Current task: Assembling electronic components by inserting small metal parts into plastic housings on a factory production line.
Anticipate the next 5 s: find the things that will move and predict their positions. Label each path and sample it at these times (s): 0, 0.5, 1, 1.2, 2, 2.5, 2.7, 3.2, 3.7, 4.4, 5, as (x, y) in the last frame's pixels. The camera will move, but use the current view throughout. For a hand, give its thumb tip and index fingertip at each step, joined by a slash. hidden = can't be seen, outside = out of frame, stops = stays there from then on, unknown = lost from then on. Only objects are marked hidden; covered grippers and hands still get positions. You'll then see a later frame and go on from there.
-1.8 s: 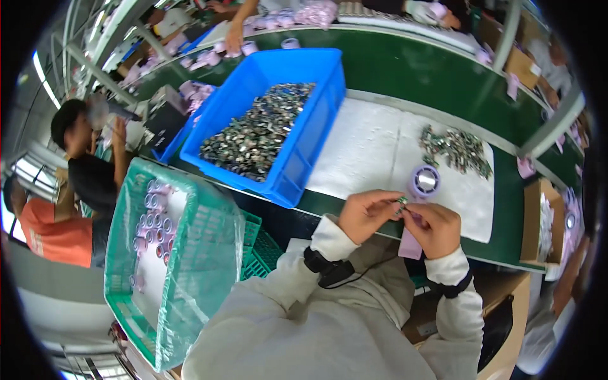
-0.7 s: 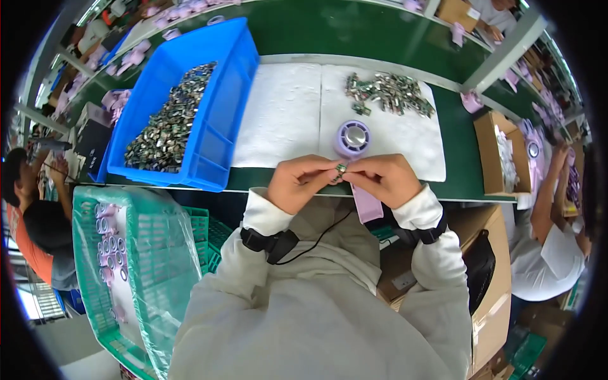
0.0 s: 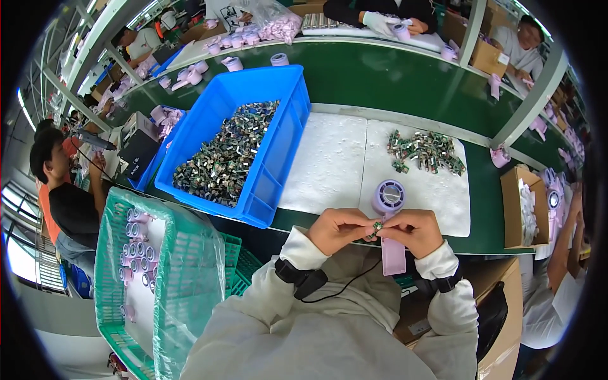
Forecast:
pink handheld fan housing: (391, 220) (386, 211) (390, 210) (389, 207) (389, 209) (391, 207) (391, 207) (391, 209) (388, 208) (427, 102) (448, 100)
small green circuit board: (376, 229) (372, 212) (369, 209) (366, 208) (368, 210) (368, 210) (369, 212) (370, 213) (375, 215) (425, 95) hidden
pink handheld fan housing: (279, 61) (279, 61) (279, 61) (279, 61) (279, 61) (279, 61) (279, 61) (279, 61) (279, 61) (279, 61) (334, 71)
left hand: (366, 231)/(376, 223) (364, 215)/(371, 202) (363, 213)/(369, 201) (361, 212)/(366, 200) (362, 213)/(366, 201) (360, 215)/(365, 201) (360, 216)/(367, 203) (362, 221)/(371, 208) (364, 226)/(370, 209) (414, 191)/(416, 181) (334, 201)/(340, 185)
right hand: (382, 231)/(384, 226) (383, 237)/(377, 226) (384, 223)/(385, 213) (375, 224)/(378, 214) (379, 218)/(382, 212) (380, 219)/(385, 211) (380, 220)/(386, 211) (380, 222)/(383, 215) (384, 228)/(383, 214) (438, 96)/(445, 93) (366, 89)/(374, 99)

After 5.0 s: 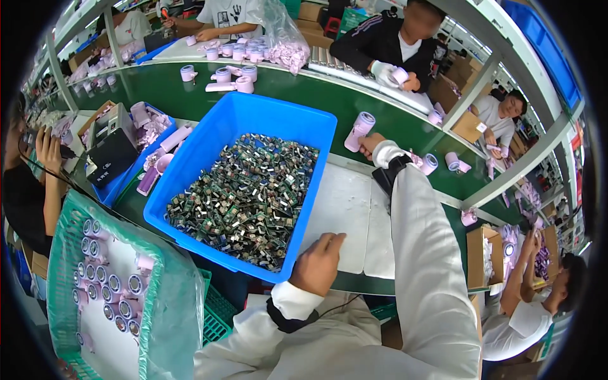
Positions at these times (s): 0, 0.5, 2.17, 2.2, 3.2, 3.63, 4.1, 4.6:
pink handheld fan housing: (359, 131) (374, 239) (396, 254) (397, 254) (391, 255) (393, 255) (423, 259) (402, 260)
left hand: (337, 255)/(345, 241) (345, 249)/(348, 232) (355, 259)/(364, 247) (357, 257)/(365, 244) (353, 253)/(362, 242) (355, 249)/(365, 241) (373, 259)/(377, 246) (358, 268)/(355, 265)
right hand: (356, 140)/(361, 151) (376, 269)/(378, 275) (371, 265)/(393, 244) (372, 263)/(395, 242) (371, 265)/(387, 244) (372, 264)/(388, 243) (401, 249)/(414, 232) (373, 265)/(373, 254)

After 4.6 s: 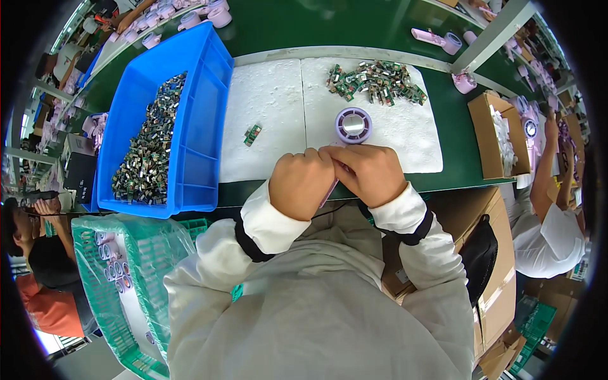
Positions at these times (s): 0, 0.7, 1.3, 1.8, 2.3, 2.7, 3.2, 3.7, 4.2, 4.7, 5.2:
pink handheld fan housing: (342, 152) (338, 155) (344, 156) (343, 161) (342, 162) (346, 161) (353, 160) (354, 161) (384, 155) (416, 32) (415, 29)
small green circuit board: (253, 134) (255, 133) (328, 154) (333, 159) (331, 156) (332, 156) (338, 161) (339, 160) (364, 155) hidden hidden
pink handheld fan housing: hidden (252, 7) (252, 7) (252, 7) (252, 7) (252, 7) (252, 7) (252, 7) (252, 7) (252, 7) outside
left hand: (320, 171)/(314, 168) (254, 136)/(252, 127) (320, 163)/(324, 146) (321, 170)/(326, 152) (319, 166)/(324, 150) (323, 166)/(327, 148) (328, 170)/(331, 154) (329, 174)/(334, 158) (342, 157)/(342, 126) (348, 113)/(353, 97) (348, 110)/(351, 101)
right hand: (336, 164)/(330, 150) (333, 163)/(335, 153) (343, 164)/(344, 156) (345, 168)/(345, 160) (345, 168)/(344, 157) (346, 177)/(344, 167) (351, 164)/(355, 157) (346, 172)/(349, 163) (378, 157)/(382, 150) (405, 14)/(405, 17) (323, 11)/outside

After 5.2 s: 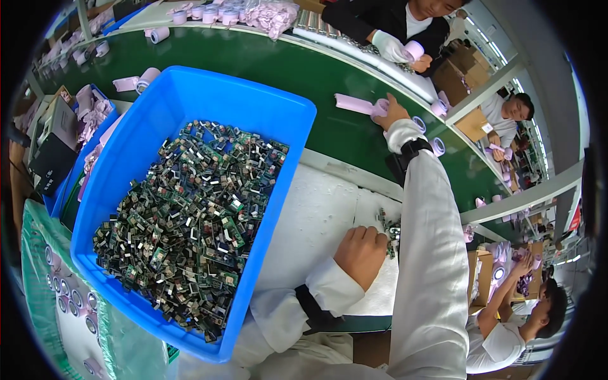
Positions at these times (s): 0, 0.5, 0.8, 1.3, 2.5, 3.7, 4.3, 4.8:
pink handheld fan housing: (366, 106) (436, 174) (426, 304) (404, 345) (430, 331) (428, 345) (419, 339) (423, 337)
small green circuit board: hidden hidden (387, 286) (367, 318) (358, 285) (362, 294) (357, 295) (362, 296)
left hand: (372, 247)/(378, 240) (385, 240)/(393, 226) (379, 292)/(390, 282) (350, 315)/(356, 308) (354, 284)/(358, 275) (352, 298)/(360, 288) stops
right hand: (372, 115)/(385, 96) (454, 172)/(461, 154) (437, 278)/(436, 267) (406, 265)/(420, 271) (372, 306)/(370, 297) (365, 307)/(370, 301) (366, 319)/(372, 311) (370, 313)/(377, 305)

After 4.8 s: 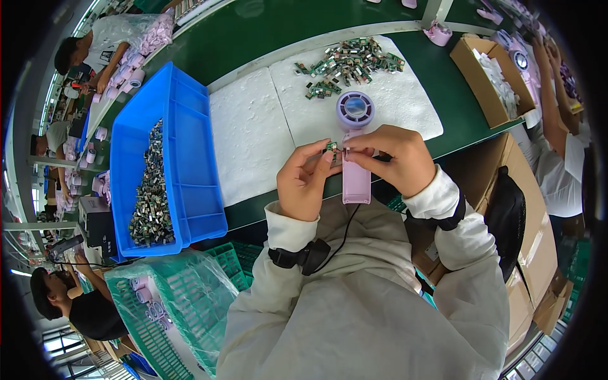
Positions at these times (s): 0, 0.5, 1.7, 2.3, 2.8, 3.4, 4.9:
pink handheld fan housing: (355, 144) (361, 146) (365, 142) (348, 49) outside stops
small green circuit board: (333, 150) (334, 149) (345, 141) (338, 88) hidden hidden hidden
pink handheld fan housing: hidden hidden (190, 64) (190, 64) (190, 64) (279, 13) (391, 133)
right hand: (357, 164)/(352, 150) (354, 166)/(347, 155) (356, 149)/(360, 130) (388, 105)/(390, 101) (370, 116)/(372, 111) (367, 117)/(374, 95) (370, 134)/(368, 126)

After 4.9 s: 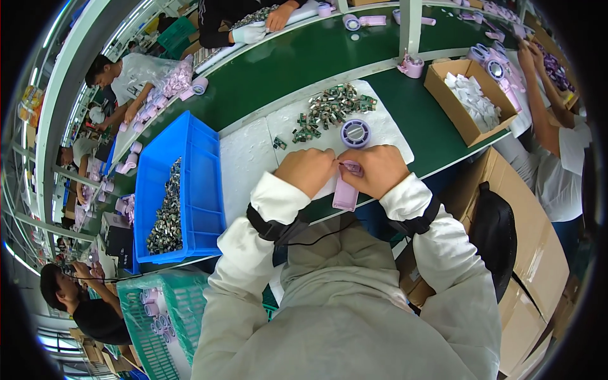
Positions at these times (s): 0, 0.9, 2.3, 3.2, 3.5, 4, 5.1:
pink handheld fan housing: (351, 161) (356, 161) (345, 169) (338, 171) (338, 169) (337, 165) (331, 165)
small green circuit board: (279, 143) (290, 147) (325, 177) (326, 175) (326, 170) (326, 168) (321, 160)
left hand: (335, 165)/(324, 166) (286, 152)/(290, 141) (320, 181)/(324, 166) (322, 179)/(326, 166) (321, 176)/(324, 163) (322, 174)/(325, 160) (319, 180)/(314, 157)
right hand: (348, 167)/(347, 160) (342, 172)/(342, 164) (339, 177)/(336, 170) (338, 176)/(338, 168) (334, 185)/(332, 175) (341, 170)/(338, 161) (331, 174)/(335, 168)

